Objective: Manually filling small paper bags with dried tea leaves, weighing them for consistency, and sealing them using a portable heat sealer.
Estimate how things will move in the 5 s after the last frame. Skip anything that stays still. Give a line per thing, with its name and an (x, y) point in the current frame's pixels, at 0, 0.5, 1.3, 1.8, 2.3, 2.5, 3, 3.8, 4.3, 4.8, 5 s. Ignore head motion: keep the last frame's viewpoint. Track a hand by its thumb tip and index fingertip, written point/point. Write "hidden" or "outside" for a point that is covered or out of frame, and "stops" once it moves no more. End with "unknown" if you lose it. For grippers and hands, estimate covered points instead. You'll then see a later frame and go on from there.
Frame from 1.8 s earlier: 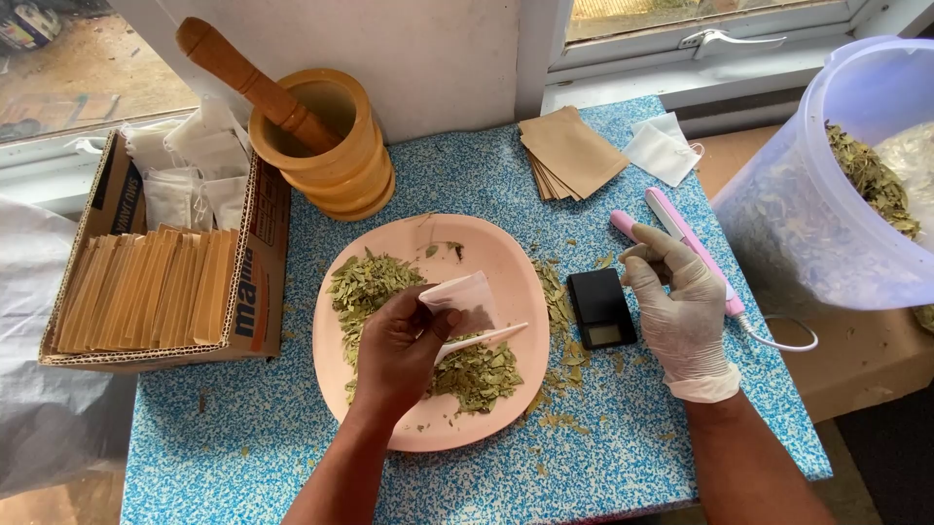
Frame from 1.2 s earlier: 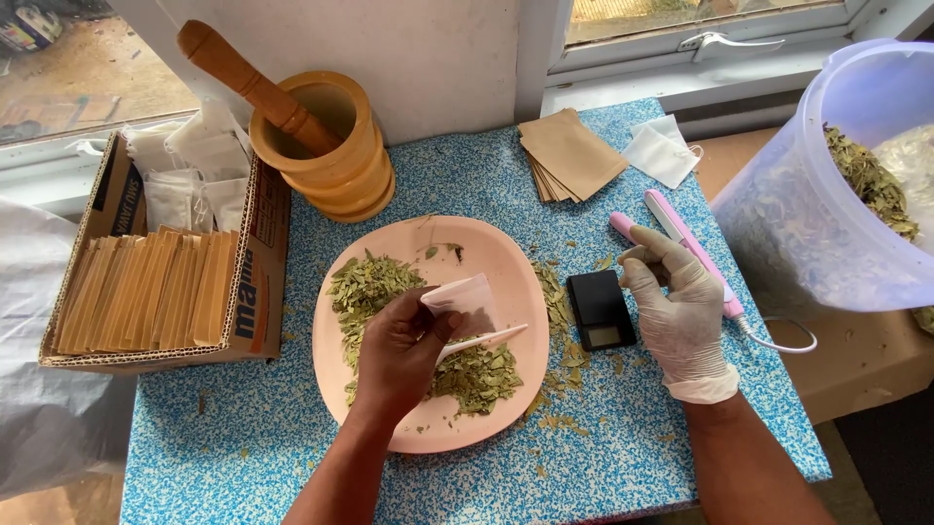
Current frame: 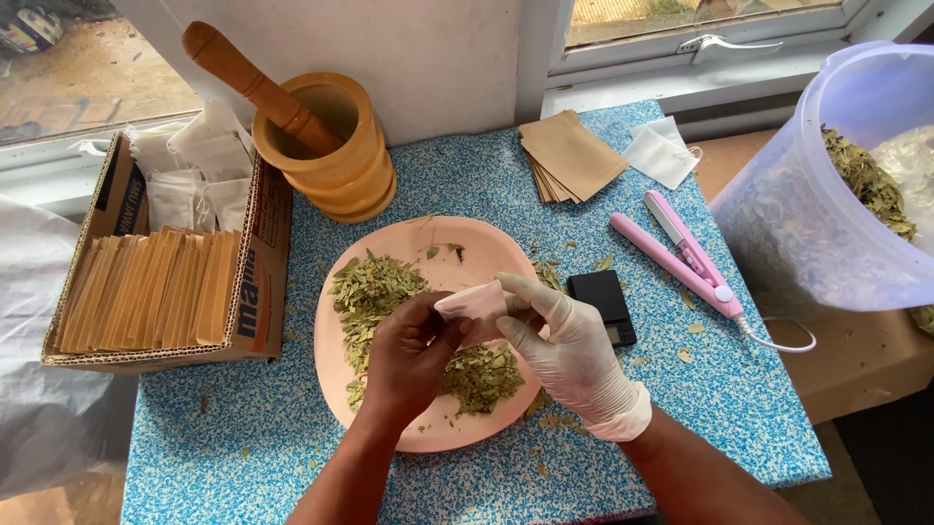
white filled tea bag: (476, 309) (477, 308) (474, 307) (474, 307) (478, 307) (478, 305) (494, 299) (610, 269) stops
left hand: (464, 323)/(464, 303) (467, 326)/(465, 305) (474, 327)/(466, 311) (472, 325)/(466, 307) (476, 326)/(467, 324) (466, 328)/(461, 306) (467, 324)/(456, 296) stops
right hand: (500, 316)/(498, 273) (504, 314)/(505, 270) (636, 330)/(631, 293) (630, 331)/(627, 298) (560, 329)/(558, 293) (504, 319)/(505, 279) (499, 308)/(493, 265) (608, 269)/(623, 221) (608, 273)/(623, 228) stops

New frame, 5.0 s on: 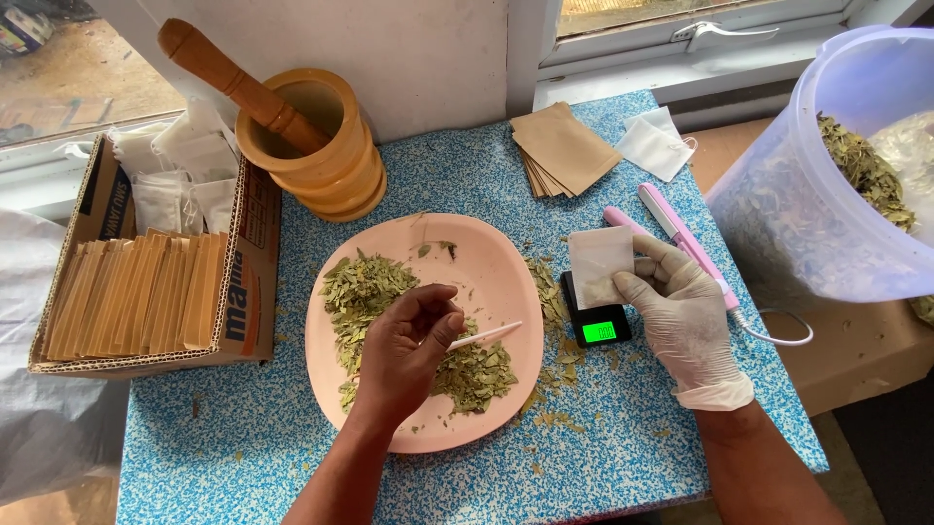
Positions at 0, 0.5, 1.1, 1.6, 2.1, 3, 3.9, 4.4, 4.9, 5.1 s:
white filled tea bag: (601, 267) (596, 275) (599, 279) (599, 280) (599, 280) (599, 280) (599, 280) (595, 281) (597, 291) (558, 300)
right hand: (605, 270)/(620, 226) (606, 284)/(615, 241) (623, 282)/(630, 248) (633, 274)/(638, 248) (635, 272)/(640, 245) (635, 274)/(640, 246) (640, 255)/(644, 220) (595, 256)/(577, 236) (599, 260)/(574, 245) (558, 277)/(549, 290)

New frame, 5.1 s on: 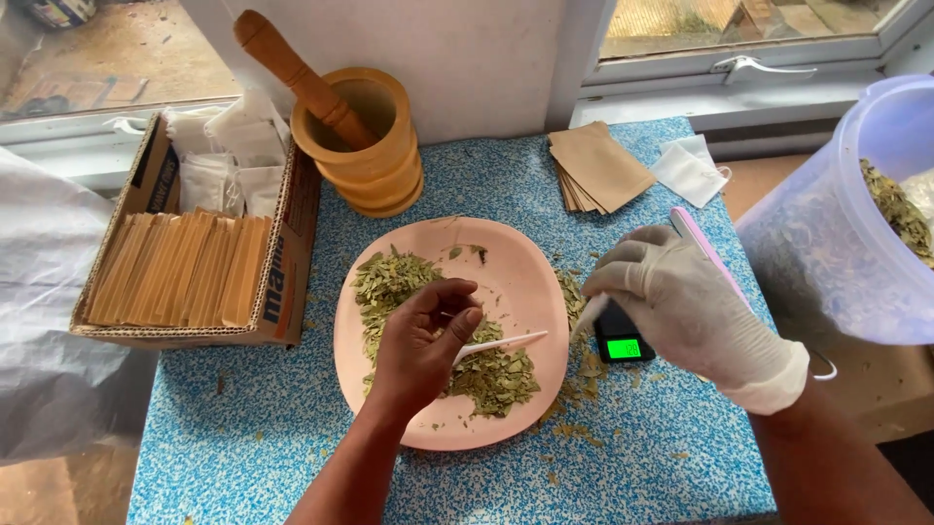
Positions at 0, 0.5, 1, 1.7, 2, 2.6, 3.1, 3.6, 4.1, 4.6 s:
white filled tea bag: (591, 312) (443, 314) (422, 287) (409, 277) (413, 280) (426, 279) (443, 306) (446, 309) (447, 308) hidden
pink heat sealer: (699, 245) (699, 245) (699, 245) (676, 256) (613, 245) (409, 293) (432, 287) stops
left hand: (479, 317)/(476, 290) (421, 310)/(439, 264) (407, 287)/(409, 277) (386, 271)/(390, 255) (391, 274)/(396, 261) (409, 284)/(411, 267) (425, 293)/(423, 273) (430, 295)/(427, 278) (432, 296)/(429, 277) (433, 302)/(427, 265)
right hand: (595, 289)/(584, 301) (439, 305)/(424, 313) (554, 256)/(549, 210) (672, 279)/(710, 236) (619, 260)/(640, 215) (464, 320)/(462, 257) (476, 319)/(476, 267) (477, 317)/(478, 270) stops

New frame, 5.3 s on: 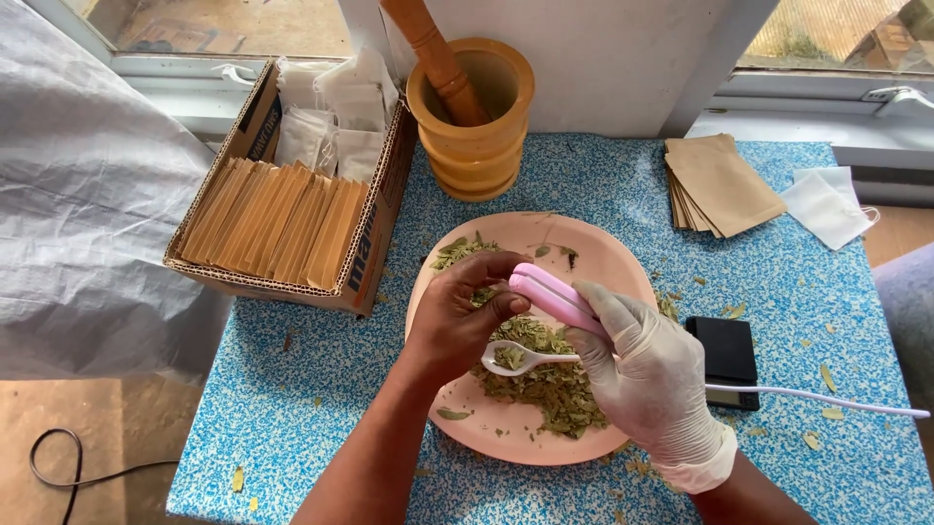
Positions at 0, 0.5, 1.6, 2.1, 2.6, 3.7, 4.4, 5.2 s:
white filled tea bag: hidden (536, 302) (525, 296) (522, 296) (519, 296) (520, 296) (512, 291) (506, 290)

